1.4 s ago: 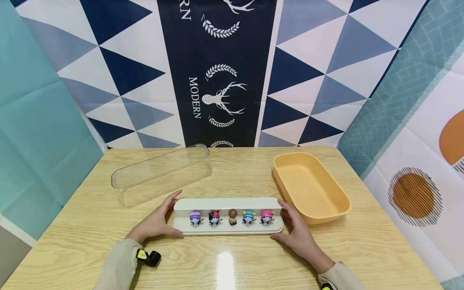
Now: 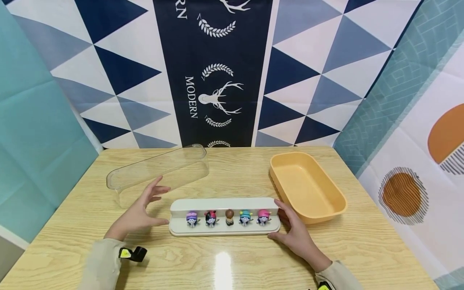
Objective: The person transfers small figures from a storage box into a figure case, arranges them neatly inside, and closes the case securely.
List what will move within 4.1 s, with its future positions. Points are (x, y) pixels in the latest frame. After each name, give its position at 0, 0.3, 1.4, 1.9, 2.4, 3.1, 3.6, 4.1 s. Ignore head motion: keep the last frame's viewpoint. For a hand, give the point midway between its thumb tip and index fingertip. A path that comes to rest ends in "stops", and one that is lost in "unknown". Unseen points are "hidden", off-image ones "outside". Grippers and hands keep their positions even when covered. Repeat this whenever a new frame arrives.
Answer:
clear plastic case cover: (159, 173) (159, 173) (158, 174) (159, 175) (159, 177) (157, 170) (162, 164) (174, 165)
left hand: (173, 198) (154, 189) (125, 186) (130, 187) (133, 189) (133, 184) (133, 181) (141, 180)

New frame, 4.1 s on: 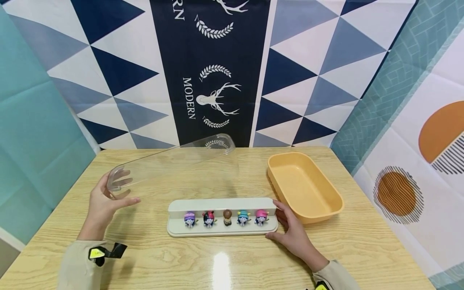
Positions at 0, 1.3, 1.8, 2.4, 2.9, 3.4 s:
clear plastic case cover: (173, 167) (208, 186) (217, 191) (222, 199) (224, 204) (224, 208)
left hand: (139, 182) (168, 190) (177, 192) (184, 196) (188, 202) (188, 208)

